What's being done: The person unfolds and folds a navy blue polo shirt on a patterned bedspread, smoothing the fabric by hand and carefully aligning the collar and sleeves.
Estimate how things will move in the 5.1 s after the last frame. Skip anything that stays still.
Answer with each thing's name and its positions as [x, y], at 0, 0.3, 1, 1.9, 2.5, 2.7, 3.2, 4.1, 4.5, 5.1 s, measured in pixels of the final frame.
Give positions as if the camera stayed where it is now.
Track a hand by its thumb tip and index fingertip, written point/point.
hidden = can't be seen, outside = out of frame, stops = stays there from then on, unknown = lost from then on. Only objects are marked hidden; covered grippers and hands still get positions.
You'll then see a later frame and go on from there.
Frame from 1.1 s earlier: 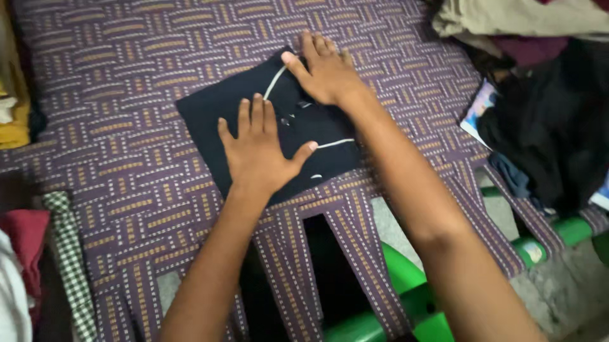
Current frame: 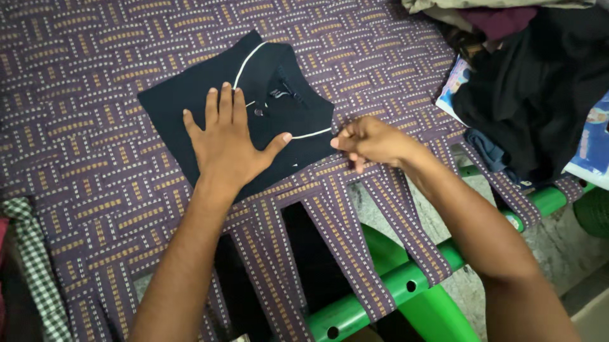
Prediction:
navy blue polo shirt: [240, 116] [240, 116] [240, 116] [240, 116] [240, 116] [240, 116] [240, 116] [241, 113] [220, 159] [249, 166]
left hand: [288, 137]/[234, 91] [296, 159]/[253, 91] [194, 171]/[166, 123] [140, 82]/[129, 82] [252, 209]/[248, 160] [208, 226]/[195, 176] [159, 209]/[140, 187] [189, 114]/[185, 132] [198, 184]/[207, 191] [173, 144]/[172, 152]
right hand: [334, 144]/[344, 154] [337, 131]/[341, 122] [290, 174]/[279, 131] [288, 172]/[274, 134] [293, 164]/[270, 147] [288, 170]/[271, 146] [181, 187]/[177, 122] [259, 185]/[250, 200] [271, 166]/[270, 145] [279, 131]/[279, 104]

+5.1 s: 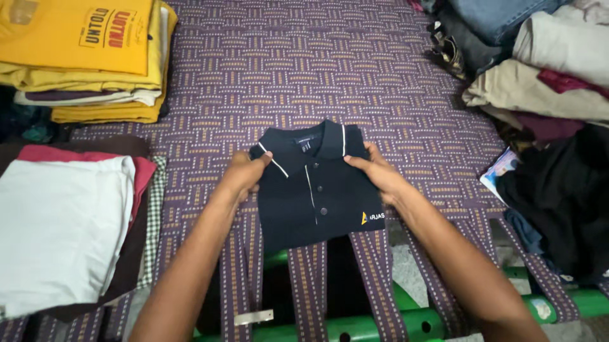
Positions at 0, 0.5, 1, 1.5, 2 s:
navy blue polo shirt: [317, 185] [327, 138] [252, 87] outside [78, 0]
left hand: [271, 153]/[267, 161] [250, 118]/[278, 114] [200, 92]/[200, 73] outside [37, 27]/[26, 22]
right hand: [348, 164]/[353, 146] [355, 106]/[356, 65] [290, 51]/[280, 27] outside outside

